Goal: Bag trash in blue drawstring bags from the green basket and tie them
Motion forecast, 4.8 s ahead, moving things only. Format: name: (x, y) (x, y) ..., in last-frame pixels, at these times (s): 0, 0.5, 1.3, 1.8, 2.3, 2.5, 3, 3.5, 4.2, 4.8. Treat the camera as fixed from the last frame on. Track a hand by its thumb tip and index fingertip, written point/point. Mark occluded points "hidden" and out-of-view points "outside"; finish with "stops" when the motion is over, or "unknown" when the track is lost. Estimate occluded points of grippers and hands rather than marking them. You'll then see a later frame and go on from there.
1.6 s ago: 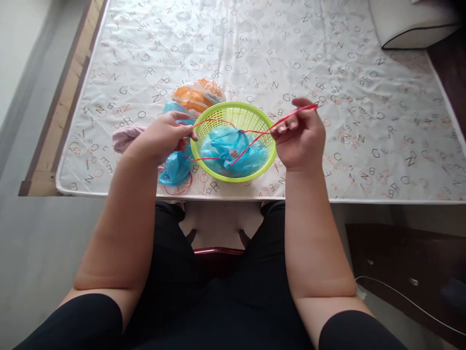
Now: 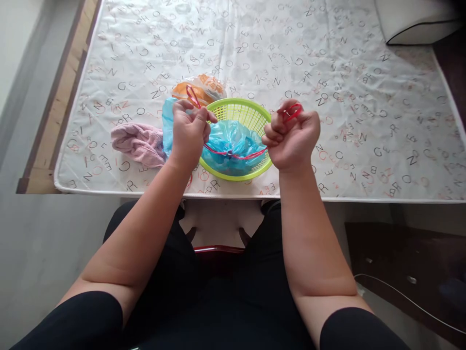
filled blue drawstring bag: (233, 149) (233, 151) (236, 156) (236, 158) (232, 159) (232, 162) (234, 160) (234, 160) (237, 154) (233, 149)
left hand: (225, 100)/(215, 105) (250, 150)/(247, 151) (251, 142)/(242, 145) (232, 124)/(227, 127) (236, 127)/(232, 131) (239, 129)/(235, 133) (244, 131)/(237, 134) (237, 133)/(232, 132) (228, 114)/(229, 126) (198, 94)/(201, 115)
right hand: (297, 99)/(283, 112) (267, 97)/(263, 124) (239, 139)/(249, 136) (245, 130)/(248, 132) (226, 137)/(237, 136) (223, 139)/(231, 128) (234, 139)/(236, 137) (238, 137)/(239, 139) (267, 109)/(263, 113) (314, 92)/(283, 119)

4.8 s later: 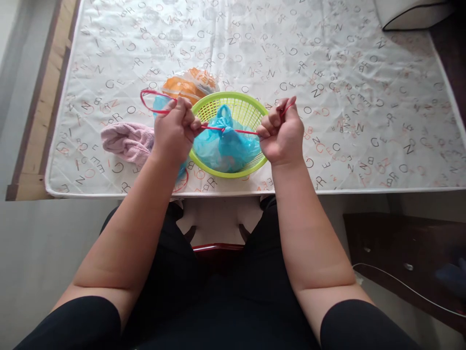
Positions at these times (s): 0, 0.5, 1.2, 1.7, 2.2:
filled blue drawstring bag: (226, 146) (226, 144) (218, 127) (199, 114) (183, 104)
green plastic basket: (229, 133) (229, 133) (236, 135) (243, 129) (248, 119)
left hand: (185, 89)/(191, 111) (205, 124)/(200, 115) (183, 89)/(188, 100) unknown
right hand: (308, 81)/(276, 112) (290, 89)/(284, 100) (256, 132)/(264, 114) (269, 130)/(273, 118) (274, 130)/(280, 116)

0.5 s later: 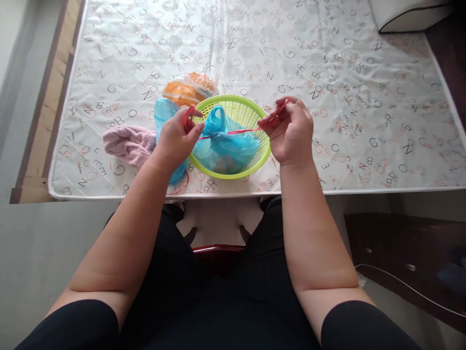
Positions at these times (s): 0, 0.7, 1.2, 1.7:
filled blue drawstring bag: (226, 146) (218, 130) (199, 117) (184, 107)
green plastic basket: (229, 136) (235, 138) (243, 132) (247, 121)
left hand: (205, 127)/(200, 118) (184, 94)/(188, 104) unknown
right hand: (287, 93)/(282, 104) (255, 134)/(263, 117) (268, 133)/(272, 120) (273, 132)/(279, 118)

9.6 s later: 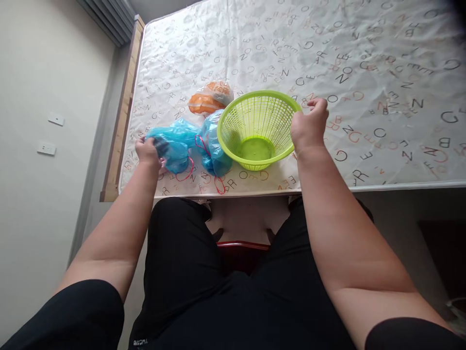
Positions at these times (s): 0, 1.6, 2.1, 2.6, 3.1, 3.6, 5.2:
empty blue drawstring bag: (175, 145) (271, 134) (265, 121) (271, 136) (278, 132) (267, 132) (256, 142)
left hand: (159, 141)/(153, 138) (263, 149)/(263, 156) unknown

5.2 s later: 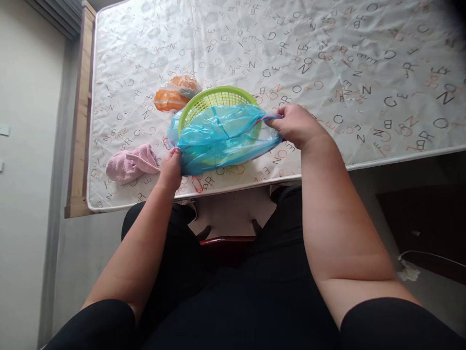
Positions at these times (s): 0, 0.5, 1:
green plastic basket: (220, 124) (220, 124) (218, 146)
empty blue drawstring bag: (224, 138) (221, 138) (222, 150)
left hand: (180, 145)/(184, 150) (179, 142)/(177, 143) (184, 139)/(183, 140)
right hand: (260, 124)/(273, 120) (256, 111)/(266, 113) (247, 113)/(258, 114)

